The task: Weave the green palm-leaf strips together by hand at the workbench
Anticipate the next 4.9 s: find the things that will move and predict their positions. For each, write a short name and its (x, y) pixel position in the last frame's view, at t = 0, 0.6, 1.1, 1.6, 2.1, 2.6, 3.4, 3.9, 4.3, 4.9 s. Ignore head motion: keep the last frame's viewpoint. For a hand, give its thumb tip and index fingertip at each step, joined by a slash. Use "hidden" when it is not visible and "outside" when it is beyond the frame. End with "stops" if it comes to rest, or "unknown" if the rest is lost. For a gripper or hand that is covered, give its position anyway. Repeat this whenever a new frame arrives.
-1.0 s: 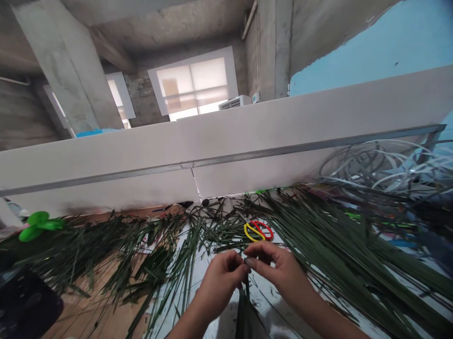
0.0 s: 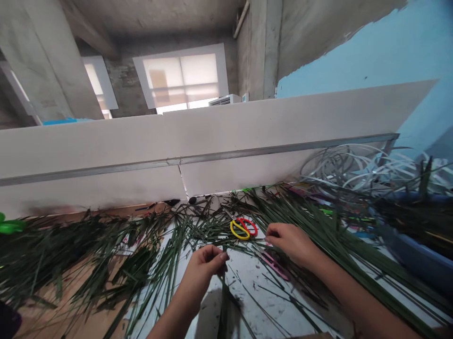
pink utility knife: (275, 266) (262, 246) (243, 252) hidden hidden hidden (274, 247) stops
wide green palm-leaf strip: (224, 312) (224, 312) (224, 312) (224, 312) (224, 312) (224, 312) (224, 312) (224, 312) (216, 330) (223, 315)
thin green palm-leaf strip: (225, 264) (223, 262) (232, 265) (233, 266) (233, 267) (231, 268) (227, 257) (201, 240) (206, 245) (210, 242)
left hand: (231, 253)/(225, 261) (224, 248)/(222, 256) (236, 256)/(230, 265) (237, 257)/(232, 268) (238, 257)/(230, 269) (236, 256)/(230, 264) (222, 245)/(220, 251) (193, 233)/(189, 236) (199, 237)/(195, 239) (201, 238)/(199, 240)
right hand: (266, 238)/(268, 243) (269, 254)/(265, 255) (235, 244)/(234, 254) (232, 249)/(233, 257) (233, 251)/(233, 259) (238, 243)/(239, 248) (236, 268)/(239, 273) (232, 283)/(233, 288) (229, 297)/(230, 294) (227, 286)/(228, 277)

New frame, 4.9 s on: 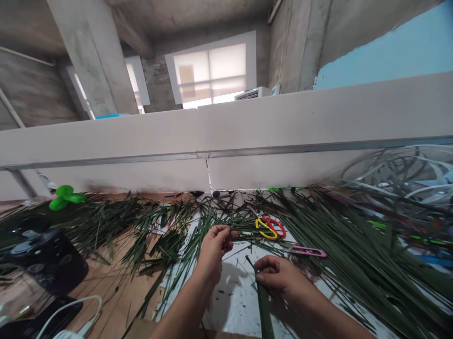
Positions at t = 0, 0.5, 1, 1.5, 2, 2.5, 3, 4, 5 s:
wide green palm-leaf strip: (263, 301) (272, 297) (272, 283) (273, 285) (270, 285) (271, 284) (270, 285) (269, 278) (273, 280)
thin green palm-leaf strip: (241, 234) (245, 236) (249, 237) (248, 237) (247, 237) (247, 236) (247, 237) (264, 241) (276, 257)
left hand: (233, 228)/(228, 229) (237, 231)/(232, 232) (239, 231)/(234, 233) (239, 231)/(234, 233) (236, 229)/(230, 232) (235, 228)/(229, 232) (236, 229)/(230, 233) (254, 240)/(249, 247) (265, 248)/(260, 253)
right hand: (256, 277)/(256, 270) (256, 276)/(256, 271) (260, 255)/(269, 261) (259, 254)/(268, 261) (259, 255)/(268, 262) (259, 255)/(268, 262) (260, 256)/(267, 262) (265, 246)/(266, 250) (258, 256)/(266, 264)

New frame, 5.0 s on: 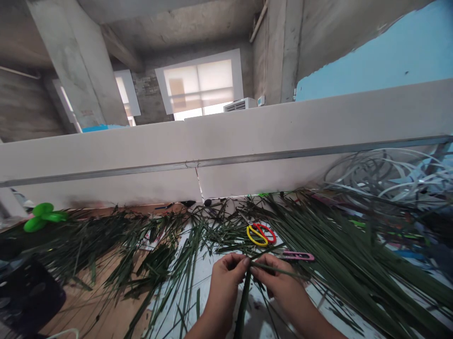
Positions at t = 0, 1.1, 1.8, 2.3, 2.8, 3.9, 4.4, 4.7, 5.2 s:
wide green palm-leaf strip: (245, 295) (246, 295) (254, 295) (248, 296) (248, 296) (251, 293) (251, 297) stops
thin green palm-leaf strip: (265, 266) (268, 263) (271, 262) (271, 263) (272, 265) (273, 263) (274, 262) (274, 265) (274, 268)
left hand: (253, 258)/(249, 263) (252, 259)/(247, 269) (259, 263)/(254, 267) (258, 264)/(253, 269) (257, 261)/(252, 269) (251, 260)/(245, 266) (256, 277)/(254, 280) (256, 276)/(251, 276) (253, 270)/(253, 274)
right hand: (247, 267)/(255, 275) (253, 260)/(254, 265) (256, 260)/(257, 264) (255, 259)/(256, 263) (255, 260)/(256, 265) (255, 258)/(256, 264) (258, 257)/(258, 261) (259, 258)/(257, 263) (256, 260)/(255, 266)

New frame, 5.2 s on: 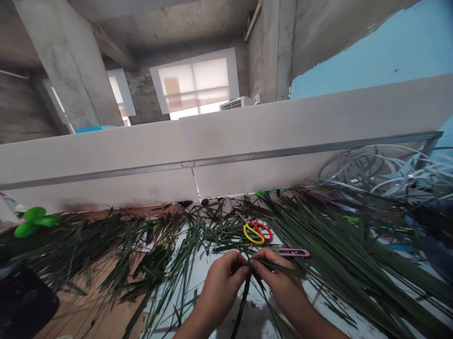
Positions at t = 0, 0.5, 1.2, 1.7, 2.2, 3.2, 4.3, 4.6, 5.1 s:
left hand: (249, 268)/(249, 273) (244, 272)/(244, 272) (244, 270)/(240, 269) (245, 270)/(242, 269) (243, 268)/(239, 265) (245, 266)/(247, 270) (241, 268)/(240, 267) stops
right hand: (252, 259)/(251, 265) (250, 262)/(249, 270) (249, 259)/(253, 274) (249, 260)/(249, 270) (247, 266)/(246, 268) (255, 259)/(249, 259) (249, 266)/(245, 269) stops

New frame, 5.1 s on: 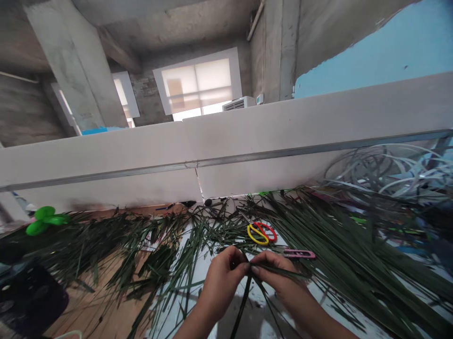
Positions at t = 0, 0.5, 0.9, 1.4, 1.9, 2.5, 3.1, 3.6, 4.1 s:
wide green palm-leaf strip: (245, 296) (244, 295) (250, 296) (253, 295) (250, 289) (245, 287) (253, 275) (245, 292) (246, 295)
thin green palm-leaf strip: (271, 269) (271, 269) (271, 269) (271, 269) (269, 260) (267, 260) (273, 263) (270, 268) (268, 273)
left hand: (247, 266)/(245, 268) (244, 263)/(246, 270) (246, 264)/(247, 270) (246, 266)/(250, 270) (236, 265)/(239, 259) (234, 244)/(235, 240) (265, 272)/(267, 260) (240, 253)/(247, 250) (242, 252)/(247, 253)
right hand: (251, 266)/(251, 267) (249, 265)/(250, 266) (249, 266)/(252, 269) (251, 265)/(249, 264) (256, 256)/(256, 259) (253, 258)/(255, 261) (254, 259)/(259, 264) (251, 265)/(252, 269) (248, 272)/(250, 277)

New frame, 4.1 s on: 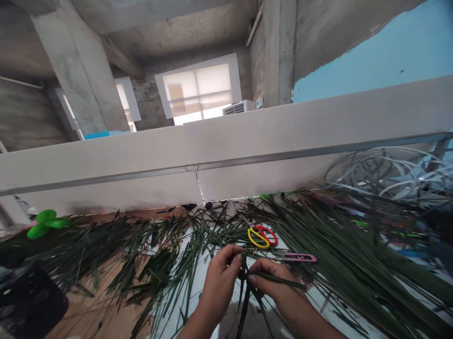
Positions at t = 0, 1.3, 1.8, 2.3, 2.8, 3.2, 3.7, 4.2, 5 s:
wide green palm-leaf strip: (246, 299) (247, 291) (245, 286) (246, 291) (246, 292) (246, 292) (247, 295) (246, 297) (246, 292)
thin green palm-leaf strip: (269, 277) (273, 267) (279, 256) (272, 267) (273, 268) (273, 267) (272, 272) (270, 275) (272, 269)
left hand: (242, 255)/(247, 257) (254, 272)/(250, 248) (249, 279)/(246, 270) (252, 262)/(250, 259) (254, 265)/(255, 263) (255, 265)/(252, 259) (253, 259)/(244, 268) (252, 261)/(244, 269) (254, 269)/(249, 265)
right hand: (249, 276)/(251, 281) (256, 260)/(255, 261) (263, 251)/(262, 251) (253, 262)/(254, 265) (254, 262)/(255, 266) (254, 262)/(255, 266) (250, 269)/(253, 274) (250, 270)/(251, 278) (255, 264)/(255, 269)

